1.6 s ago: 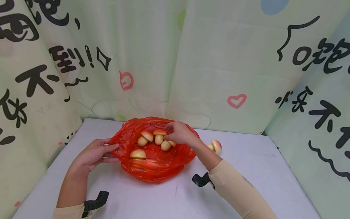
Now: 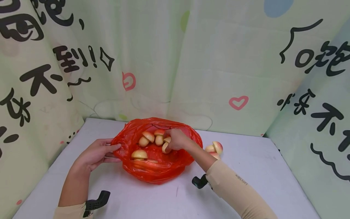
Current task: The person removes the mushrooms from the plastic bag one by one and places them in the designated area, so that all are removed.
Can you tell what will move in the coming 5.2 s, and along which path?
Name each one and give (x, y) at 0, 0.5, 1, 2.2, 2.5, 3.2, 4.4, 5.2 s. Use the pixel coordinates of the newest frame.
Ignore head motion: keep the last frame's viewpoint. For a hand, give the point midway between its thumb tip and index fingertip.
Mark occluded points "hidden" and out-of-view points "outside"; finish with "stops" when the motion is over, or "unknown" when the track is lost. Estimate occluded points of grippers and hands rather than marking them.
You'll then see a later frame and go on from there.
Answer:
toy mushroom: (167, 145) (166, 146) (166, 147) (167, 146) (168, 146) (172, 146) (193, 145) (207, 144)
right hand: (168, 143) (168, 145) (168, 145) (171, 143) (172, 143) (177, 144) (196, 143) (211, 141)

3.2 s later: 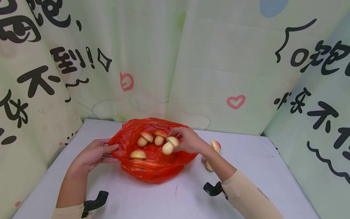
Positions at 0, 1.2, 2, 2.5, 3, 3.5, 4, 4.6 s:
toy mushroom: (170, 145) (191, 145) (205, 143) (213, 143) (221, 145) (227, 147) (227, 151) (226, 153)
right hand: (175, 143) (194, 142) (209, 140) (217, 140) (224, 143) (230, 145) (230, 148) (229, 150)

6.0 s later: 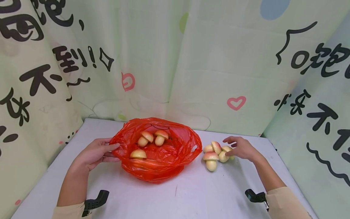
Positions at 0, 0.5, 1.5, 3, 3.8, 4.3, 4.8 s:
right hand: (227, 148) (225, 140) (201, 131) (159, 145) (146, 153) (143, 155) (143, 154)

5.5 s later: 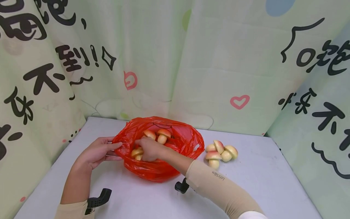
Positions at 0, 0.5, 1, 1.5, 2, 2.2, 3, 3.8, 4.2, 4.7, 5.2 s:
toy mushroom with yellow cap: (137, 154) (137, 155) (138, 153) (146, 147) (158, 143) (165, 142) (198, 143) (220, 150) (226, 155) (230, 160) (231, 164)
right hand: (144, 151) (144, 152) (144, 153) (148, 147) (160, 143) (168, 142) (200, 143) (221, 150) (227, 154) (231, 160) (232, 163)

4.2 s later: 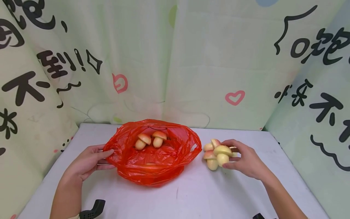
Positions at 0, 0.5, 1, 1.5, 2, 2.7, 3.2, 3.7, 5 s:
toy mushroom with yellow cap: (223, 155) (227, 161) (229, 164) (229, 165) (227, 167) stops
right hand: (224, 154) (229, 159) (230, 162) (230, 164) (229, 165) (228, 165) (228, 163) (226, 156) (191, 143)

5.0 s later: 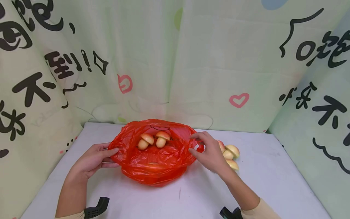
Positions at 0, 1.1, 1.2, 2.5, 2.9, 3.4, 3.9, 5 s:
toy mushroom: (154, 165) (154, 165) (154, 165) (151, 169) (151, 168) (154, 165) (157, 161) (171, 157)
right hand: (193, 143) (161, 151) (160, 153) (155, 167) (156, 167) (158, 163) (161, 158) (176, 152)

